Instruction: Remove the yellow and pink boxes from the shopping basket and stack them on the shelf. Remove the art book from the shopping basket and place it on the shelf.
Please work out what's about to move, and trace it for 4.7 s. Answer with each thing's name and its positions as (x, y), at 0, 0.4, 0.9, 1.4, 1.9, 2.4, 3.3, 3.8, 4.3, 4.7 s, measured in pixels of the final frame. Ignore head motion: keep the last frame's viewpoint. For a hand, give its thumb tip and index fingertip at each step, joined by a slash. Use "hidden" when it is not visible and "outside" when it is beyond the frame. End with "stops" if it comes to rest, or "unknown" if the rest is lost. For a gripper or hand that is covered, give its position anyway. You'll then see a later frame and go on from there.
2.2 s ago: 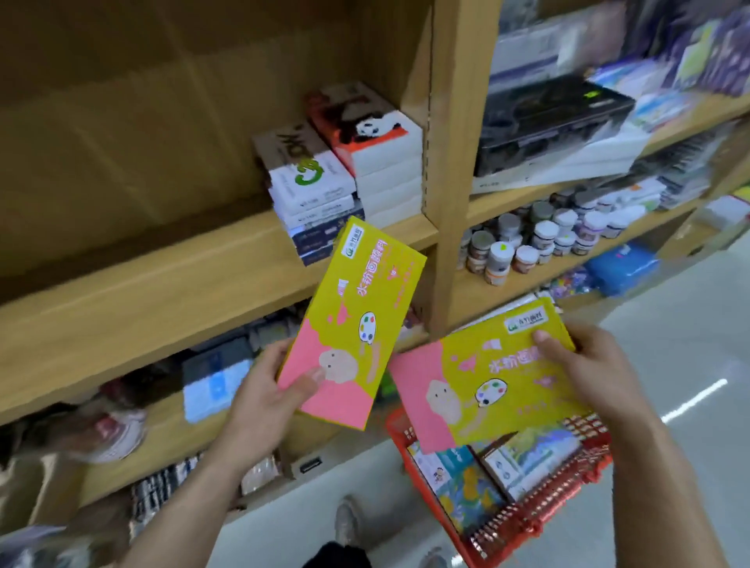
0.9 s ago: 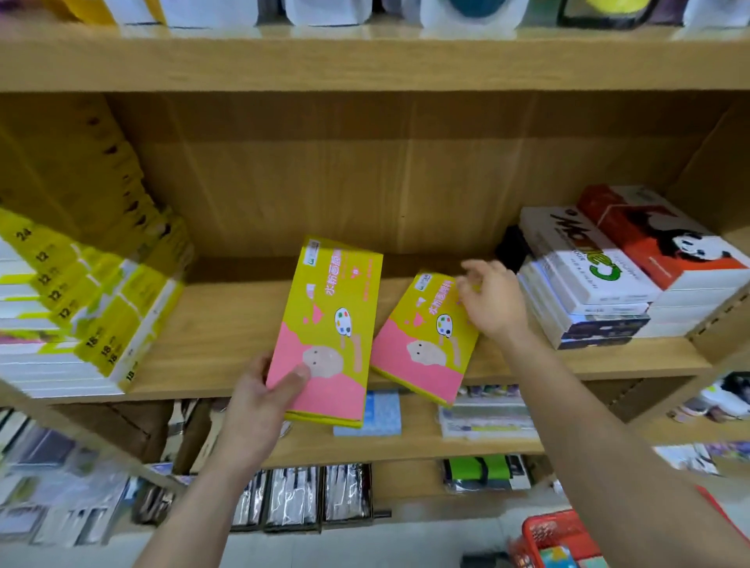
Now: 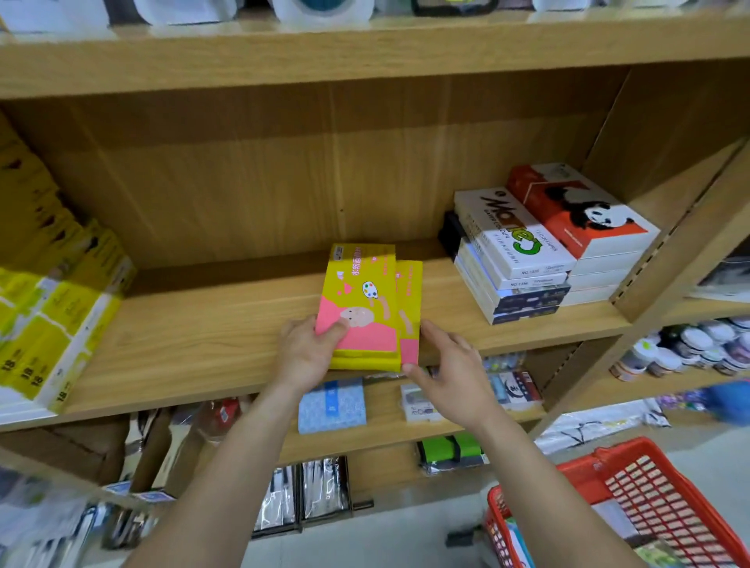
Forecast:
pair of yellow and pink boxes: (360, 301) (411, 283) (431, 267) stops
single yellow and pink box: (407, 314) (445, 299) (433, 322) stops
stack of white landscape-print boxes: (659, 554) (659, 554) (659, 554) (659, 554) (659, 554) outside (626, 502) (587, 468) (577, 467) (580, 475)
art book with orange abstract cover: (614, 519) (614, 519) (614, 519) (614, 519) (614, 519) (614, 519) (614, 519) (611, 551) (597, 531) (601, 531)
left hand: (341, 317)/(342, 326) (412, 305)/(392, 311) (441, 317)/(409, 306) (540, 464)/(531, 444) (604, 564)/(588, 535) outside/(604, 558) (605, 506)/(582, 477) (562, 472)/(554, 443) (556, 470)/(550, 445) (561, 478)/(556, 447)
right hand: (403, 362)/(420, 316) (446, 349)/(460, 322) (498, 394)/(504, 376) (613, 527)/(616, 523) outside outside outside (596, 558)/outside (596, 539)/outside (606, 535)/(617, 553)

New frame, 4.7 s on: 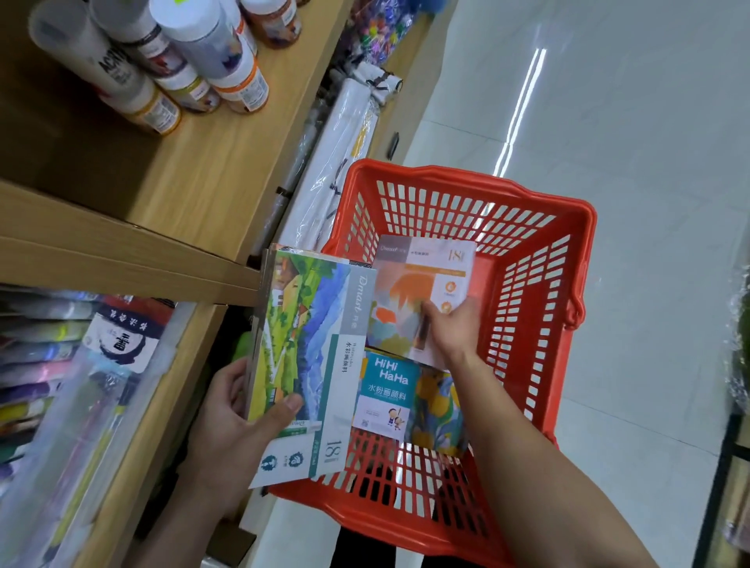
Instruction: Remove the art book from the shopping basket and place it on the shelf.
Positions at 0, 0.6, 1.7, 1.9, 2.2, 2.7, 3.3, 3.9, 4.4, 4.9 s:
stack of white landscape-print boxes: (314, 365) (265, 475) hidden hidden hidden hidden hidden hidden hidden hidden
art book with orange abstract cover: (420, 300) (525, 382) hidden hidden hidden hidden hidden hidden hidden hidden
left hand: (299, 401)/(258, 361) (250, 550)/(167, 473) unknown
right hand: (425, 302)/(445, 300) (564, 373)/(598, 352) unknown

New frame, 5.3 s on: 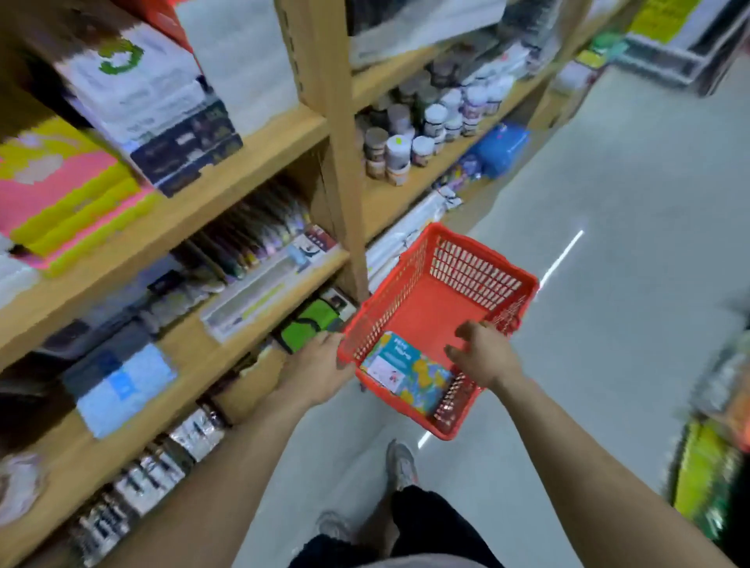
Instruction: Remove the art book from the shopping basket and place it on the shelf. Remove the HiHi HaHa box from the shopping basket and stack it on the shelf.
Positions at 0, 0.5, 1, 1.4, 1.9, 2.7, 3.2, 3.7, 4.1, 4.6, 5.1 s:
stack of white landscape-print boxes: (12, 272) (12, 272) (12, 272) (12, 272) (12, 272) (12, 272) (12, 272) (12, 272) outside outside outside
teal HiHi HaHa box: (407, 372) (405, 366) (402, 371) (400, 349) (361, 300) outside outside outside stops
left hand: (356, 363)/(347, 340) (359, 348)/(342, 321) (361, 347)/(346, 322) (361, 346)/(346, 320) (347, 345)/(325, 320) outside outside outside outside outside outside
right hand: (446, 352)/(457, 337) (417, 370)/(434, 359) (403, 370)/(427, 359) (405, 355)/(420, 344) (375, 311)/(388, 288) outside (3, 279)/outside (41, 298)/(22, 261) outside/(9, 246) outside outside

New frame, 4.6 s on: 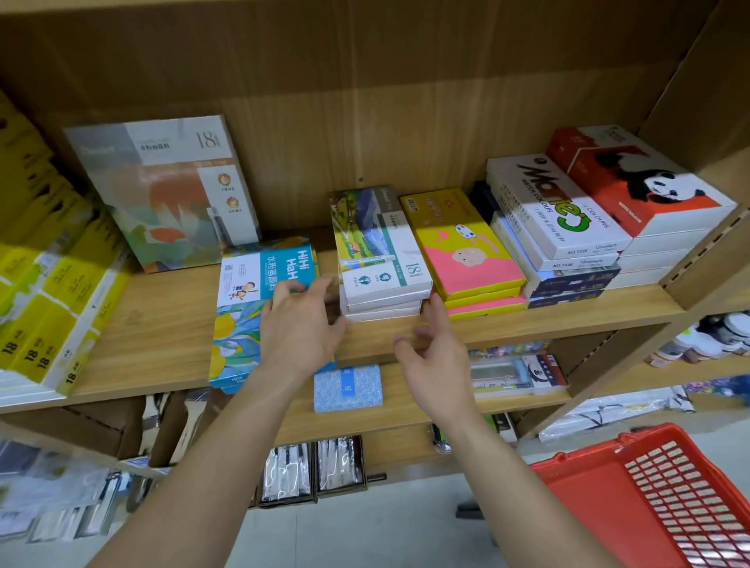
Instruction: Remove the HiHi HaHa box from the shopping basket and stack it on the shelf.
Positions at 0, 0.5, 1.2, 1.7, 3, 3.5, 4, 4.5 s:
stack of white landscape-print boxes: (380, 246) (367, 249) (352, 200) (251, 285) (377, 233) (386, 230) (382, 229) (391, 225)
teal HiHi HaHa box: (264, 312) (264, 312) (264, 312) (264, 312) (345, 292) (373, 283) (361, 278) (373, 279)
left hand: (347, 308)/(326, 268) (349, 281)/(335, 272) (331, 265)/(329, 233) (232, 340)/(232, 308) (352, 340)/(306, 286) (370, 323)/(338, 261) (381, 321)/(348, 260) (377, 295)/(356, 261)
right hand: (396, 337)/(432, 289) (409, 275)/(404, 272) (373, 249)/(377, 225) (278, 309)/(289, 297) (402, 247)/(429, 215) (413, 242)/(447, 211) (402, 282)/(421, 233) (397, 273)/(425, 228)

